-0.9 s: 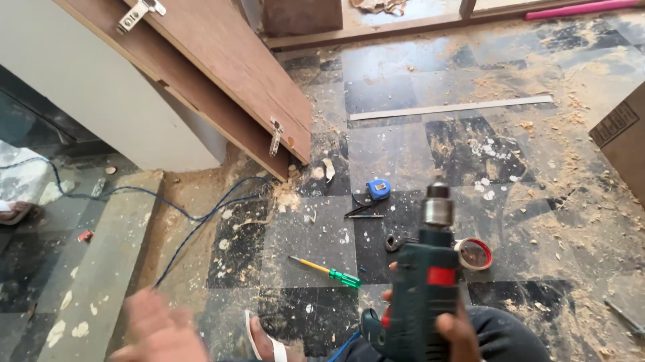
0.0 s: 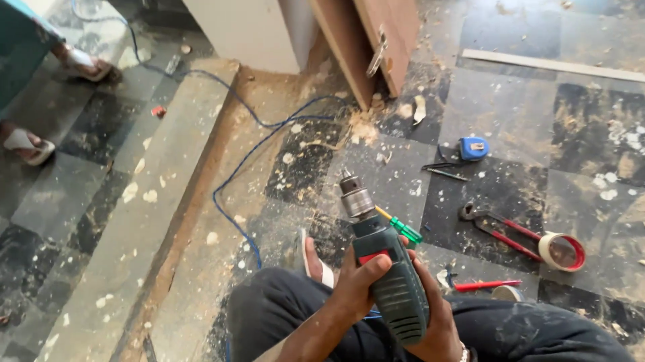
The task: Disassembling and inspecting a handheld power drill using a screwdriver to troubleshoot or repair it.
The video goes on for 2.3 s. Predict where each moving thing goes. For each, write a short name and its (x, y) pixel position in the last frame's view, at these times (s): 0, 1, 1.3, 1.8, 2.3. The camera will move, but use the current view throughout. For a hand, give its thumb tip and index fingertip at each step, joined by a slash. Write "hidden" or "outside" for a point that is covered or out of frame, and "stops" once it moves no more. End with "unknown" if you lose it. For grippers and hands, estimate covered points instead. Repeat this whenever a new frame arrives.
dark green power drill: (383, 266) (398, 270) (386, 275) (378, 280) (374, 288)
left hand: (383, 260)/(399, 241) (399, 279)/(400, 237) (355, 248)/(395, 236) (332, 233)/(371, 229) (349, 227)/(363, 235)
right hand: (388, 309)/(420, 260) (395, 306)/(427, 267) (396, 309)/(421, 271) (396, 326)/(419, 280) (397, 324)/(413, 278)

